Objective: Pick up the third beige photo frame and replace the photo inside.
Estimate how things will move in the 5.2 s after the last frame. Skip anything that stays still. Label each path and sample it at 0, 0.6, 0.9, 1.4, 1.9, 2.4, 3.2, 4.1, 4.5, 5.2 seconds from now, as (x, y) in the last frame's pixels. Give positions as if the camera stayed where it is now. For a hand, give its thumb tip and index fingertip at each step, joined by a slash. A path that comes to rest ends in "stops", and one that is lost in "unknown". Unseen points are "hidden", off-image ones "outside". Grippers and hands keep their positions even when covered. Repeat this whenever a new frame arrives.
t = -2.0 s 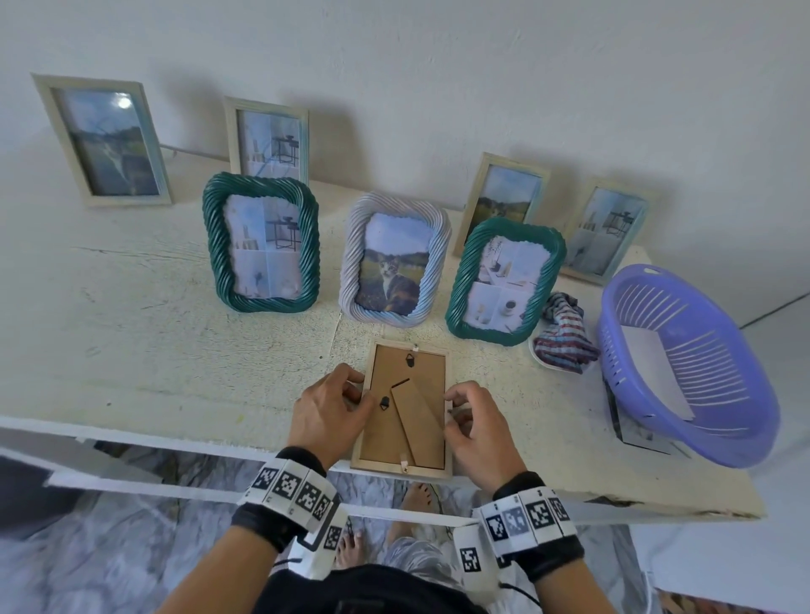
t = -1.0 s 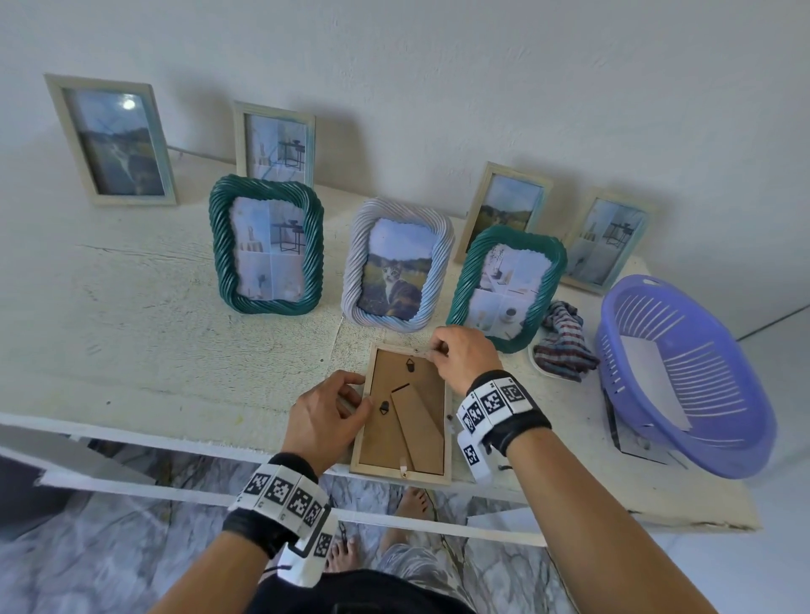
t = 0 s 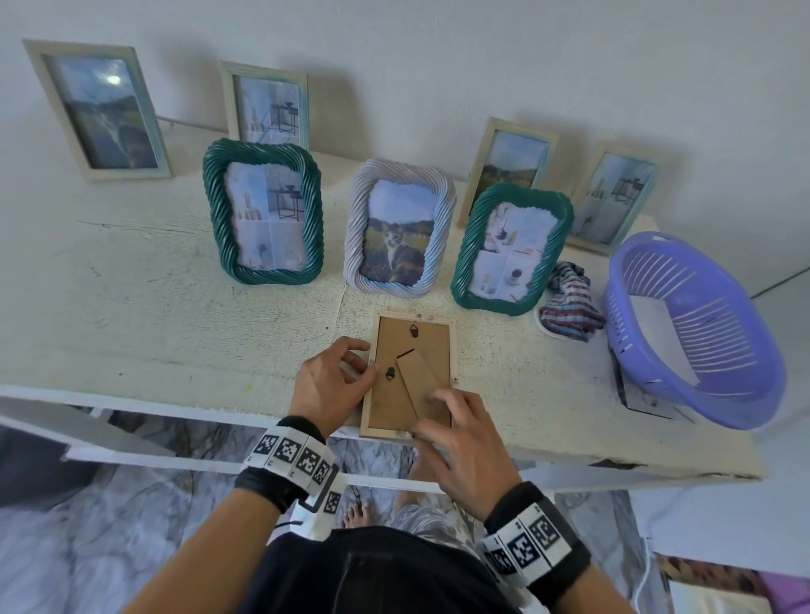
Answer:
brown backing board with stand: (409, 376) (410, 375) (413, 370) (508, 391) stops
cat photo print: hidden hidden hidden (413, 374) (409, 373) (408, 375) (416, 352) (450, 367) (584, 434) (673, 432)
desk collage photo print: (661, 339) (661, 339) (661, 339) (661, 339) (661, 339) (661, 339) (661, 339) (661, 339) (661, 339) (702, 335)
purple plastic basket: (695, 330) (695, 330) (695, 330) (695, 330) (695, 330) (695, 330) (695, 330) (695, 330) (695, 330) (720, 317)
left hand: (376, 365)/(368, 351) (375, 362)/(369, 351) (371, 362)/(367, 352) (370, 362)/(367, 352) (371, 363)/(368, 351) (371, 364)/(367, 352) (372, 342)/(381, 330) (440, 337)/(448, 351) (548, 351)/(555, 329) (687, 363)/(665, 338)
right hand: (418, 443)/(413, 437) (409, 404)/(419, 376) (408, 394)/(414, 378) (507, 417)/(510, 392) (378, 418)/(408, 335) (376, 420)/(403, 337) (393, 384)/(420, 311) (488, 393)/(486, 380) (627, 470)/(620, 462) (722, 459)/(717, 462)

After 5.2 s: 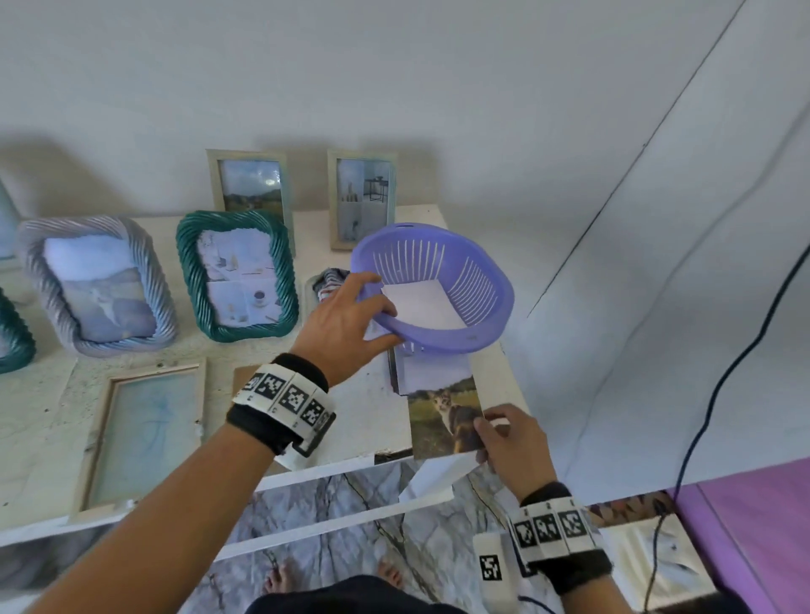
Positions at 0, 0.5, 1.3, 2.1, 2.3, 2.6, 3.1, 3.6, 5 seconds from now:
brown backing board with stand: (251, 405) (251, 405) (251, 405) (251, 405) (251, 405) (251, 405) (251, 405) (251, 405) (201, 404)
cat photo print: (442, 405) (433, 380) (435, 387) stops
desk collage photo print: (421, 308) (432, 316) (431, 318) (415, 303) (398, 261) (239, 268) (111, 380) (123, 429) (129, 436)
purple plastic basket: (432, 287) (436, 298) (435, 308) (428, 309) (418, 317) stops
left hand: (401, 340)/(388, 320) (402, 359)/(390, 335) (415, 373)/(396, 348) (405, 364)/(396, 333) (357, 333)/(355, 309) (223, 295)/(217, 265) (100, 384)/(107, 375) (92, 435)/(90, 409) (77, 451)/(90, 413)
right hand: (480, 418)/(481, 421) (469, 367)/(474, 377) (419, 279)/(421, 266) (413, 261)/(405, 254) (414, 216)/(396, 211) (294, 207)/(267, 197) (185, 378)/(178, 363) (178, 418)/(186, 398) (191, 412)/(223, 392)

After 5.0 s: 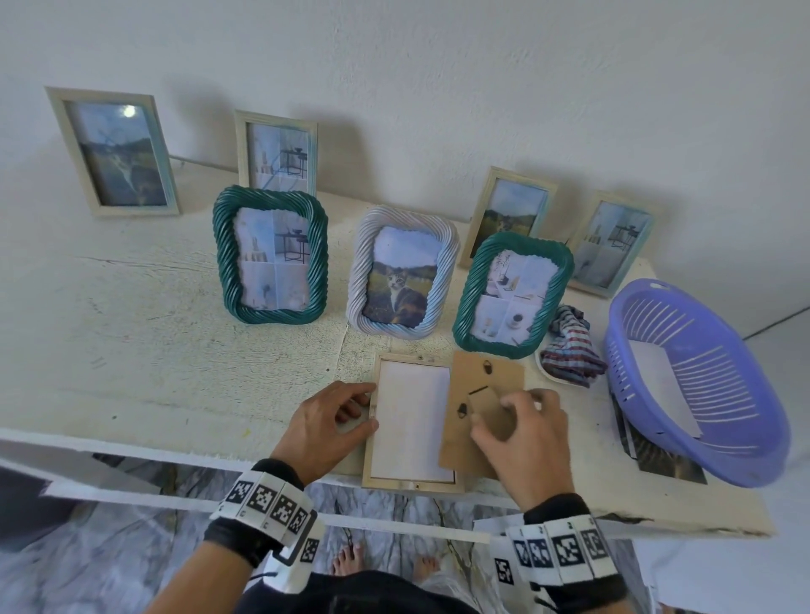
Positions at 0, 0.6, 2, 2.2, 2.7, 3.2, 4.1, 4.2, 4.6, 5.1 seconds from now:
beige photo frame: (414, 422) (411, 422) (413, 422) (412, 420) (413, 420) (413, 419) (410, 419) (409, 420) (414, 419) (504, 429)
brown backing board with stand: (481, 414) (411, 420) (413, 420) (413, 420) (413, 420) (413, 420) (411, 418) (411, 419) (416, 418) hidden
desk collage photo print: (413, 422) hidden hidden hidden hidden hidden hidden hidden hidden (507, 431)
left hand: (376, 422)/(376, 388) (377, 424)/(377, 389) (372, 422)/(385, 418) (373, 422)/(384, 407) (372, 421)/(384, 406) (372, 421)/(383, 407) (371, 421)/(383, 405) (373, 419)/(383, 405) (374, 404)/(385, 387) (444, 392)/(455, 385)
right hand: (473, 419)/(498, 408) (414, 421)/(426, 408) (443, 423)/(459, 425) (444, 418)/(457, 416) (442, 381)/(431, 356) (447, 395)/(426, 366) (398, 467)/(434, 390) (402, 464)/(433, 390) (430, 423)/(443, 382) (536, 411)/(529, 395)

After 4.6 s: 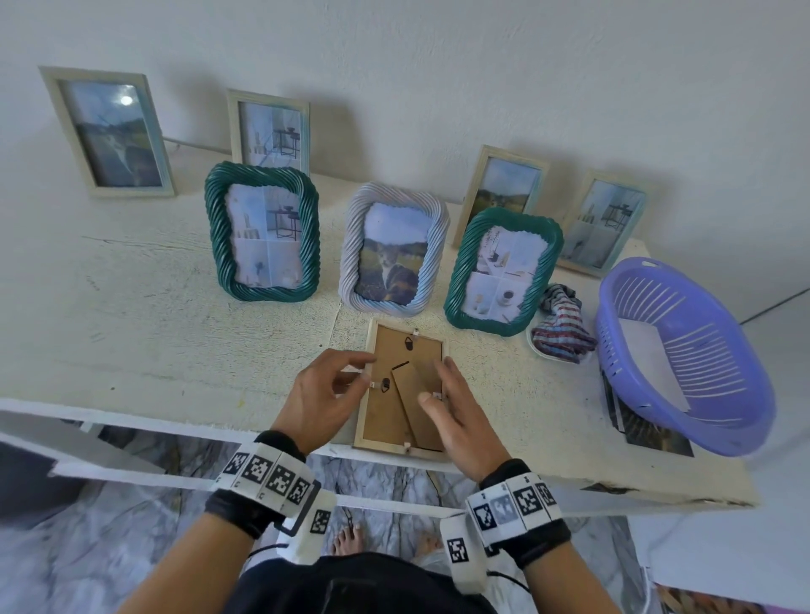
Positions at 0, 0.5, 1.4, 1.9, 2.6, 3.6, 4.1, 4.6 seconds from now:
beige photo frame: (404, 391) (493, 401) (419, 379) (423, 382) (422, 378) stops
desk collage photo print: hidden (493, 401) (420, 379) (423, 382) (422, 378) stops
striped cloth: (561, 324) (561, 324) (551, 310) (557, 351) (440, 381) (436, 381) (448, 350) (426, 379)
left hand: (365, 376)/(375, 360) (432, 364)/(443, 358) (383, 338)/(382, 305) (388, 342)/(388, 304) (394, 333)/(387, 293) (391, 327)/(382, 288) (399, 326)/(394, 284) (390, 320)/(385, 281)
right hand: (418, 393)/(433, 356) (522, 381)/(515, 367) (544, 325)/(552, 297) (565, 360)/(568, 333) (453, 401)/(434, 371) (463, 391)/(426, 379) (467, 372)/(442, 339) (446, 375)/(412, 369)

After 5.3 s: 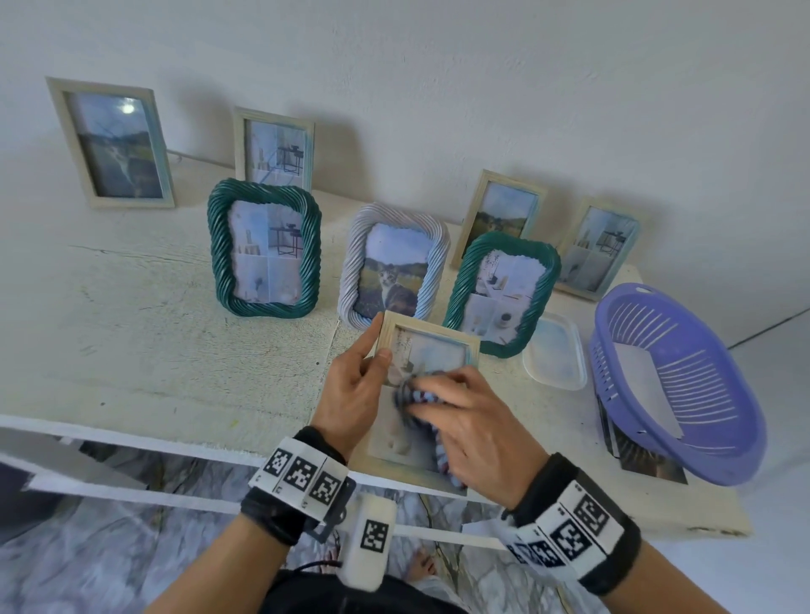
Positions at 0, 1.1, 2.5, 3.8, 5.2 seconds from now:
beige photo frame: (416, 401) (418, 405) (422, 404) (410, 398) (400, 376)
desk collage photo print: (416, 401) (419, 397) (422, 404) (413, 390) (401, 376)
striped cloth: (423, 411) (406, 431) (439, 377) (386, 433) (547, 342)
left hand: (386, 350)/(383, 313) (389, 354)/(389, 320) (380, 353)/(379, 320) (369, 347)/(373, 319) (365, 333)/(363, 298)
right hand: (441, 425)/(414, 422) (430, 445)/(404, 460) (453, 406)/(428, 392) (416, 458)/(393, 463) (546, 352)/(542, 325)

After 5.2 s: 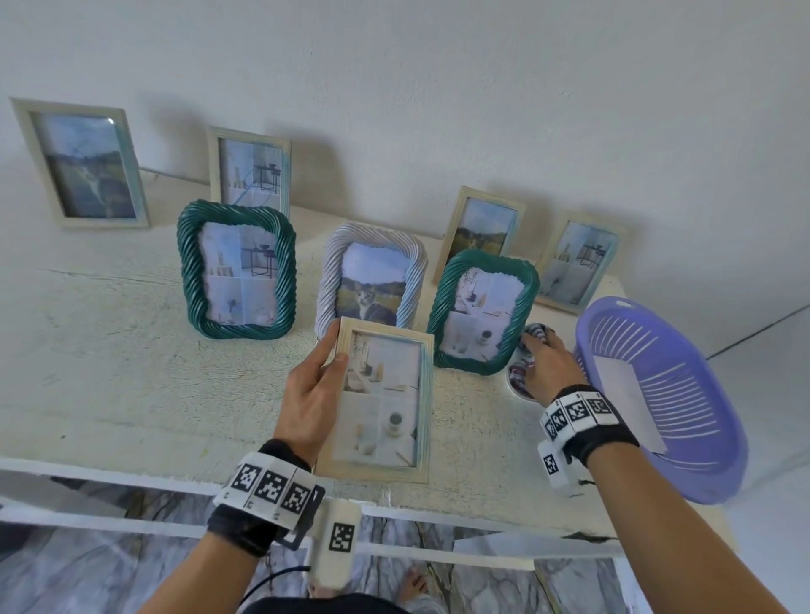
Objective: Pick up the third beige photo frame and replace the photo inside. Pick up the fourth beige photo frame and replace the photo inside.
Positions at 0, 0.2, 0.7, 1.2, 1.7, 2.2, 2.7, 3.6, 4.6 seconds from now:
beige photo frame: (377, 400) (383, 399) (408, 400) (398, 389) (419, 391) (461, 387) (429, 91) (370, 202) (365, 218)
desk collage photo print: (378, 400) (384, 399) (406, 400) (411, 396) (417, 390) (461, 387) (429, 94) (370, 202) (365, 220)
left hand: (340, 357)/(339, 320) (345, 354)/(347, 319) (414, 369)/(387, 345) (409, 359)/(430, 368) (416, 358)/(401, 335) (396, 285)/(451, 346) outside/(404, 59) (356, 157)/(361, 185) (215, 138)/(221, 133)
right hand: (529, 368)/(524, 341) (525, 364)/(521, 346) (465, 396)/(447, 370) (413, 416)/(419, 388) (482, 376)/(442, 384) (527, 351)/(482, 346) (500, 68)/(495, 37) (414, 176)/(416, 172) (286, 144)/(299, 147)

